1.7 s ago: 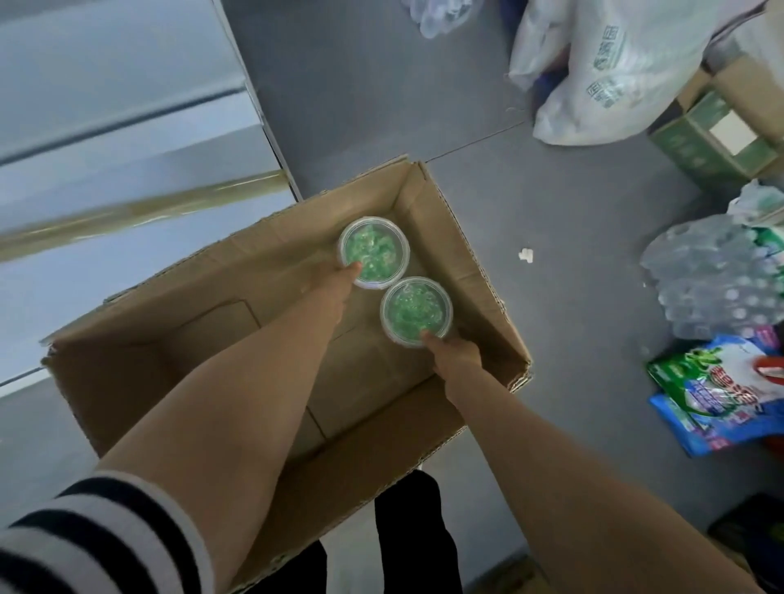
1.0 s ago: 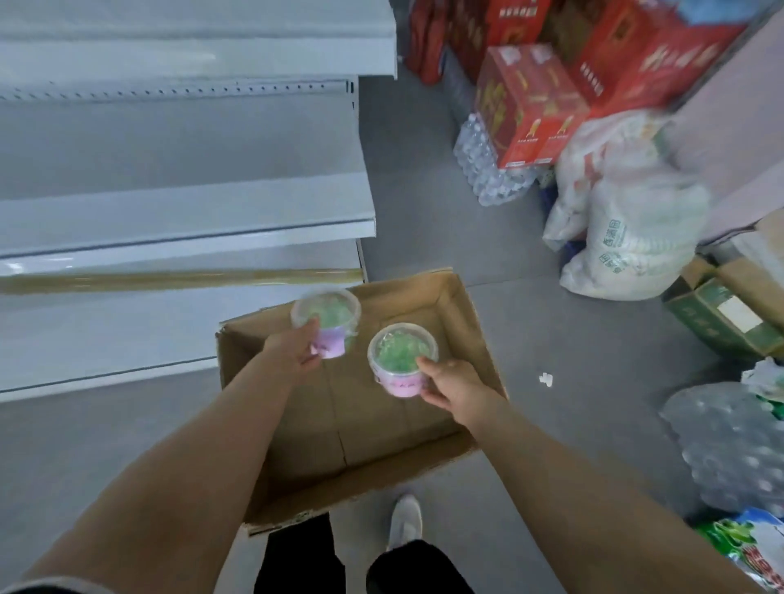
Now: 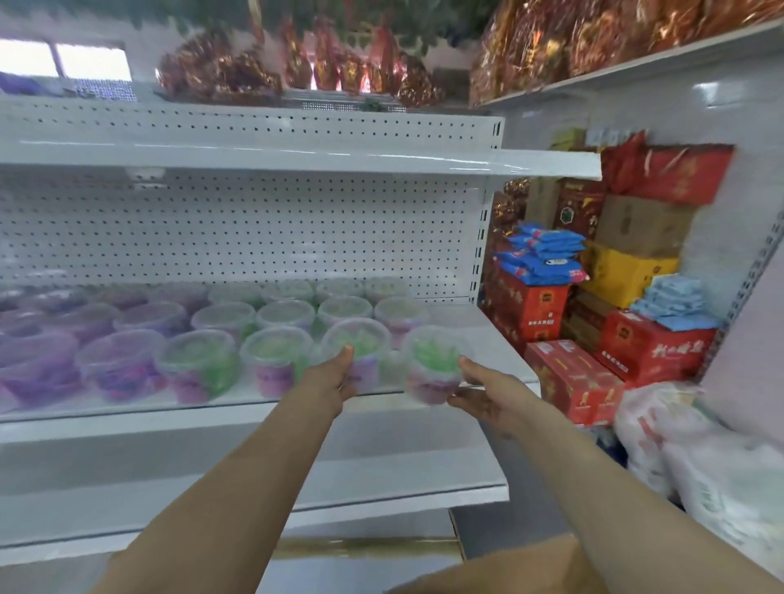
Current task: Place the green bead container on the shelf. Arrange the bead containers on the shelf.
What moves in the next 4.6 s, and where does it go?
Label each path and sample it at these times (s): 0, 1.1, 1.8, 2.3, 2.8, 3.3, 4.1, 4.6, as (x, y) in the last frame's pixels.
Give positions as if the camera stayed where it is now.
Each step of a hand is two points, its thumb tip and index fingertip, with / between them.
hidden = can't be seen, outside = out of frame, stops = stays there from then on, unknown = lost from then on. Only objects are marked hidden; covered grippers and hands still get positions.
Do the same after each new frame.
green bead container: (435, 364) (404, 353) (351, 361) (296, 370) hidden hidden hidden hidden
left hand: (355, 345)/(356, 363) (339, 334)/(328, 357) (173, 342)/(148, 321) outside outside outside outside outside
right hand: (457, 361)/(454, 376) (420, 334)/(436, 338) (248, 334)/(263, 291) (7, 321)/(49, 277) outside/(0, 276) outside/(33, 307) outside outside

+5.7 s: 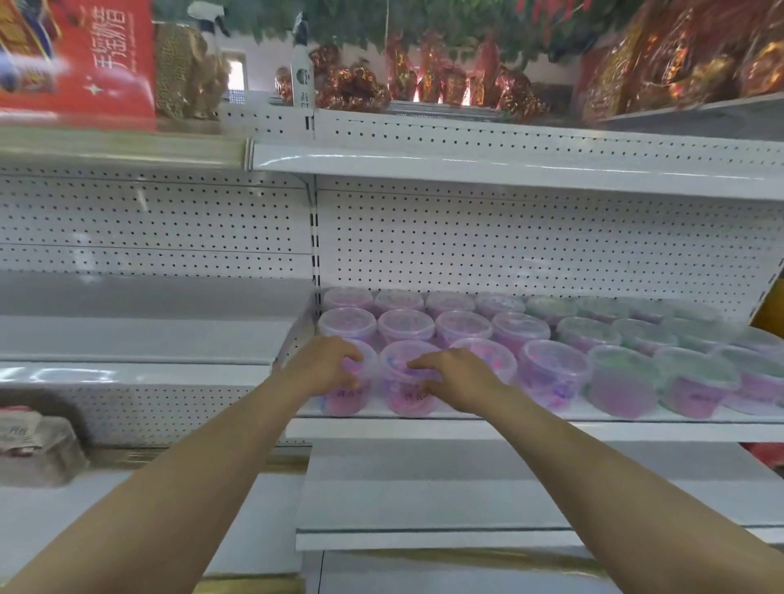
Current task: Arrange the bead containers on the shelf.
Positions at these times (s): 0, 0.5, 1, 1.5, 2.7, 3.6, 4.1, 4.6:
left hand: (359, 382)/(356, 369) (356, 380)/(352, 357) (358, 379)/(341, 360) (404, 336)/(379, 332) (511, 294)/(492, 308) (524, 350)/(504, 346) (478, 382)/(497, 351) (510, 382)/(486, 352)
right hand: (423, 386)/(407, 363) (416, 383)/(407, 361) (408, 382)/(410, 356) (420, 351)/(422, 338) (512, 302)/(505, 314) (541, 356)/(534, 349) (562, 376)/(536, 364) (553, 383)/(538, 360)

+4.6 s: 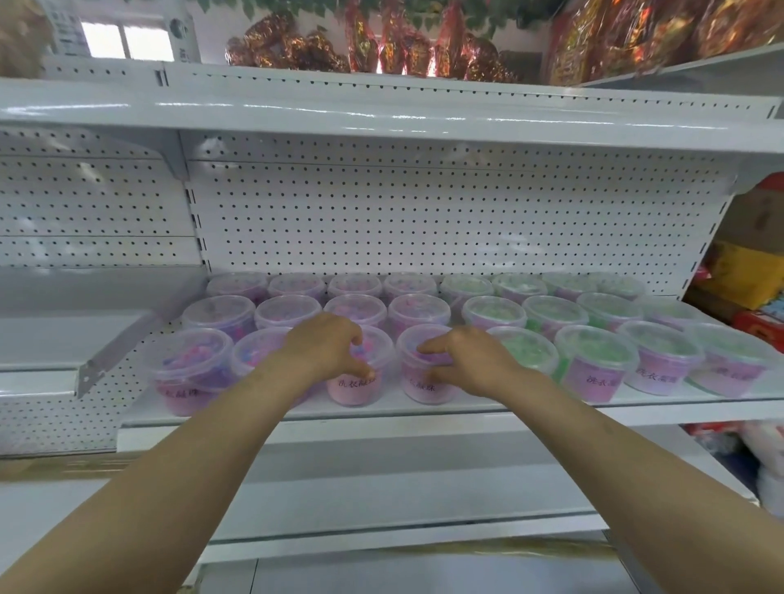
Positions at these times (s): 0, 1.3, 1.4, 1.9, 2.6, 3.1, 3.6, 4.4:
purple bead container: (428, 364) (420, 363) (417, 366) (316, 372) stops
left hand: (375, 376)/(359, 341) (372, 380)/(358, 345) (394, 359)/(369, 337) (512, 277)/(487, 285) (524, 274)/(493, 291) (549, 306)/(523, 318) (535, 314)/(511, 310) (553, 379)/(536, 348)
right hand: (428, 373)/(419, 347) (431, 368)/(420, 349) (433, 354)/(425, 342) (542, 280)/(536, 287) (539, 279)/(535, 296) (558, 313)/(550, 320) (541, 319)/(534, 309) (611, 375)/(596, 351)

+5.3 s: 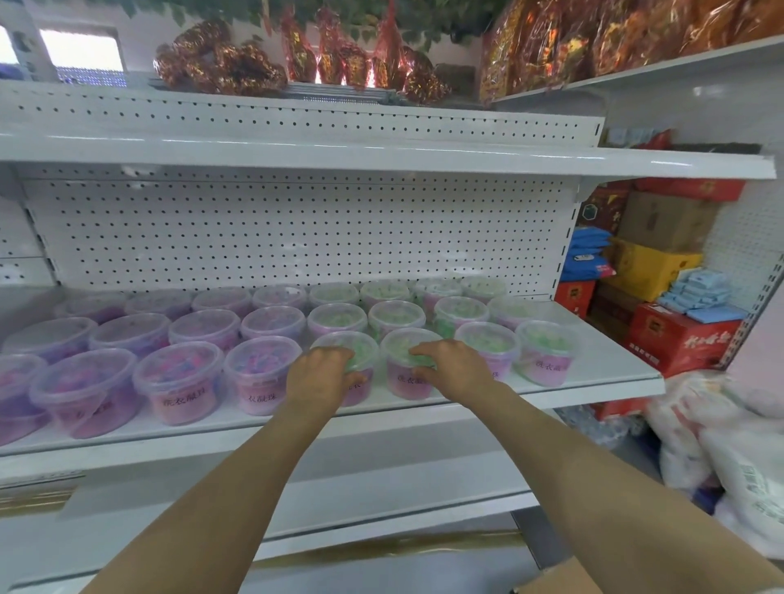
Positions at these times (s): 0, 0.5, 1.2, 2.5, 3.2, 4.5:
green bead container: (410, 363) (407, 361) (391, 356) stops
left hand: (367, 372)/(353, 353) (374, 369)/(354, 345) (494, 300)/(466, 292) (499, 298)/(483, 299) (498, 308)/(478, 308) (503, 355)/(484, 337)
right hand: (415, 367)/(411, 349) (426, 360)/(420, 337) (519, 293)/(511, 287) (515, 293)/(504, 299) (516, 308)/(510, 311) (548, 355)/(533, 331)

